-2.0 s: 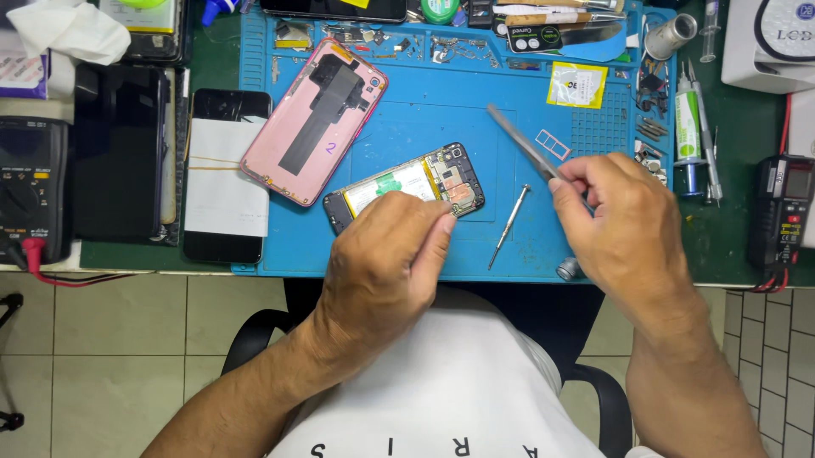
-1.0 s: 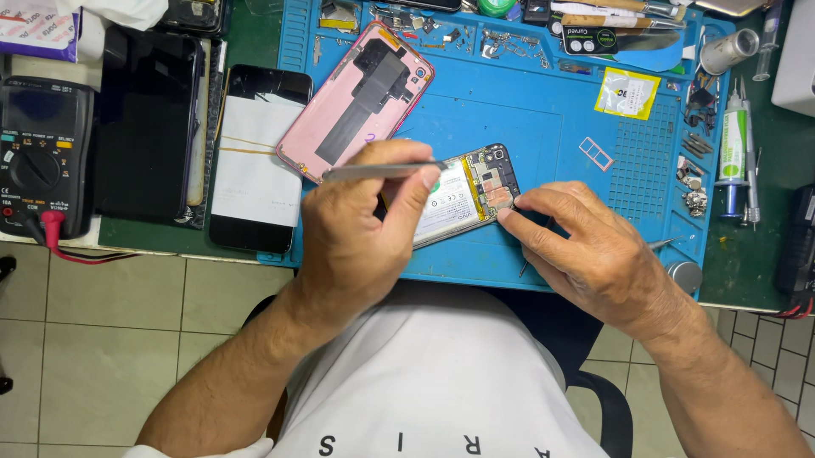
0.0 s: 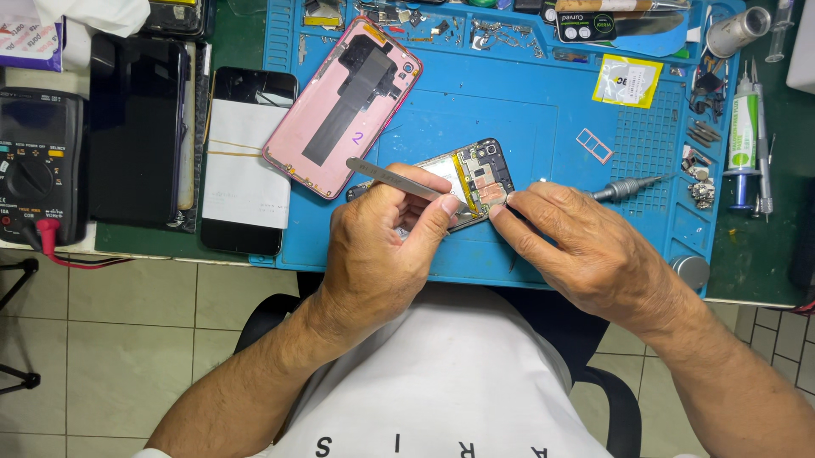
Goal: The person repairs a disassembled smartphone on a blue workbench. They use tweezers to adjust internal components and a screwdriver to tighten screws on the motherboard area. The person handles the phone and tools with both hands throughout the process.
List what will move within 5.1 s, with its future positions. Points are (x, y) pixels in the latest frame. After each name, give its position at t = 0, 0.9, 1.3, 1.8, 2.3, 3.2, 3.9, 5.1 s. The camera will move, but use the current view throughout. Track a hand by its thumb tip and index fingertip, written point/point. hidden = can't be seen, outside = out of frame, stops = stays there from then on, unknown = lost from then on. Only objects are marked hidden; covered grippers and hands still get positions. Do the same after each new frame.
metal tweezers: (407, 186) (407, 190) (407, 192) (407, 196) (413, 199) (405, 199) (400, 201) (471, 284)
thick grey precision screwdriver: (614, 191) (606, 170) stops
left hand: (450, 199)/(447, 191) (450, 205)/(446, 194) (450, 205)/(446, 197) (447, 207)/(444, 197) (452, 209)/(447, 198) (446, 211)/(442, 200) (444, 211)/(441, 203) (460, 235)/(475, 215)

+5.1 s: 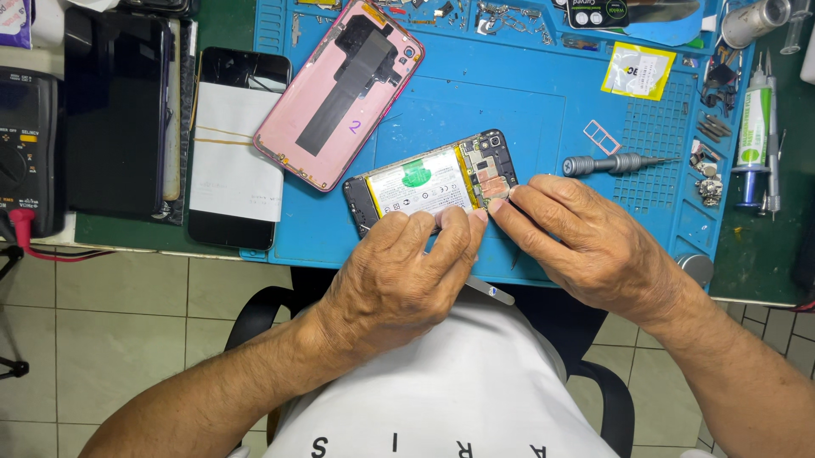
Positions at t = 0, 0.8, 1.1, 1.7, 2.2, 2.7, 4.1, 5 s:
metal tweezers: (474, 282) (462, 286) (472, 280) (458, 290) (455, 287) (452, 291) (585, 61) (585, 61)
thick grey precision screwdriver: (614, 164) (614, 164) (614, 164) (614, 164) (614, 164) (614, 164) (692, 122) (628, 140)
left hand: (463, 231)/(480, 210) (473, 243)/(484, 211) (484, 234)/(483, 203) (468, 238)/(472, 219) (446, 232)/(469, 219) (465, 235)/(461, 217) (464, 157)/(451, 149) (518, 271)/(502, 188)
right hand: (526, 234)/(499, 208) (529, 235)/(502, 209) (523, 228)/(501, 210) (528, 231)/(504, 209) (520, 231)/(499, 210) (517, 232)/(497, 210) (690, 121)/(708, 108) (585, 140)/(669, 87)

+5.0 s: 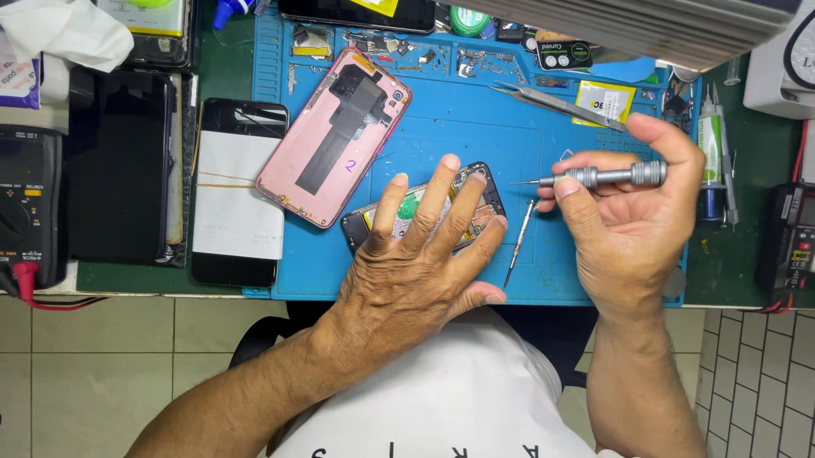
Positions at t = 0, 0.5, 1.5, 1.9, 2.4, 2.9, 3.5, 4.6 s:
thick grey precision screwdriver: (601, 177) (548, 125) (586, 155) (591, 224) (581, 222) (577, 220) (578, 222) (513, 224)
left hand: (511, 297)/(491, 221) (518, 306)/(491, 219) (518, 298)/(487, 217) (516, 295)/(477, 210) (512, 289)/(472, 215) (511, 286)/(471, 214) (510, 282)/(472, 213) (501, 277)/(472, 215)
right hand: (563, 176)/(632, 130) (517, 125)/(565, 88) (557, 154)/(612, 115) (565, 226)/(621, 184) (556, 224)/(608, 184) (553, 221)/(603, 183) (550, 218)/(597, 188) (523, 223)/(525, 189)

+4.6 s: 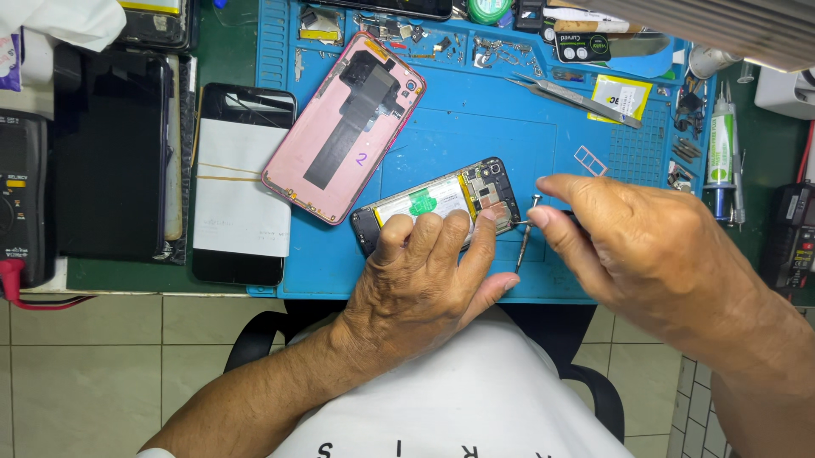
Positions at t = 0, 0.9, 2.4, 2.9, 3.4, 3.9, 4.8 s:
thick grey precision screwdriver: (530, 223) (523, 223) (563, 211) (541, 103) (585, 158) (581, 204) (582, 207)
right hand: (541, 222)/(545, 187) (529, 216)/(551, 209) (539, 222)/(546, 166) (516, 95)/(539, 87) (559, 149)/(586, 137) (558, 202)/(585, 193) (559, 203)/(585, 199)

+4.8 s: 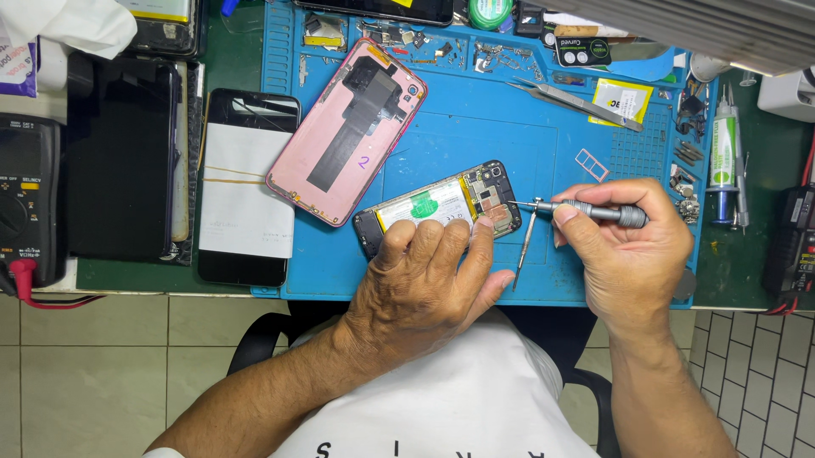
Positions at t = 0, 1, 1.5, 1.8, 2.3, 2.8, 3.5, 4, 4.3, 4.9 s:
thick grey precision screwdriver: (583, 211) (556, 190) (561, 191) (551, 194) (554, 191) (562, 179) (534, 107) (565, 133) (563, 213) (544, 220)
left hand: (510, 268)/(485, 224) (509, 269)/(482, 230) (505, 269)/(478, 233) (501, 269)/(475, 236) (469, 252)/(445, 226) (468, 250)/(446, 221) (462, 242)/(431, 195) (463, 241)/(434, 197) (465, 251)/(457, 221) (457, 251)/(456, 238)
right hand: (560, 207)/(587, 203) (539, 200)/(530, 147) (525, 195)/(539, 153) (513, 194)/(539, 170) (518, 205)/(534, 158) (548, 195)/(543, 122) (507, 111)/(532, 69) (535, 126)/(560, 90) (540, 197)/(556, 180) (518, 214)/(537, 178)

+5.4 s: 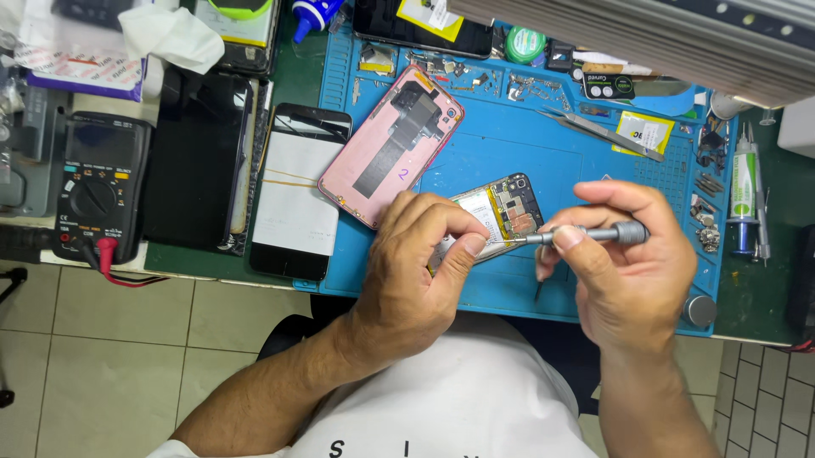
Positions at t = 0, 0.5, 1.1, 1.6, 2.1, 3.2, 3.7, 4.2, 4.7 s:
thick grey precision screwdriver: (579, 235) (584, 261) (582, 256) (582, 269) (575, 280) (610, 257) (592, 240) (532, 296) (548, 293)
left hand: (476, 233)/(476, 239) (493, 226)/(505, 232) (495, 220)/(510, 232) (500, 218)/(507, 227) (506, 228)/(513, 232) (475, 229)/(478, 207) (426, 197)/(453, 183) (393, 218)/(407, 198) (395, 226)/(409, 208)
right hand: (564, 231)/(583, 193) (571, 261)/(627, 232) (567, 254)/(624, 230) (560, 271)/(627, 253) (546, 285)/(597, 260) (583, 255)/(644, 213) (573, 229)/(625, 196) (513, 302)/(546, 253) (526, 293)/(565, 249)

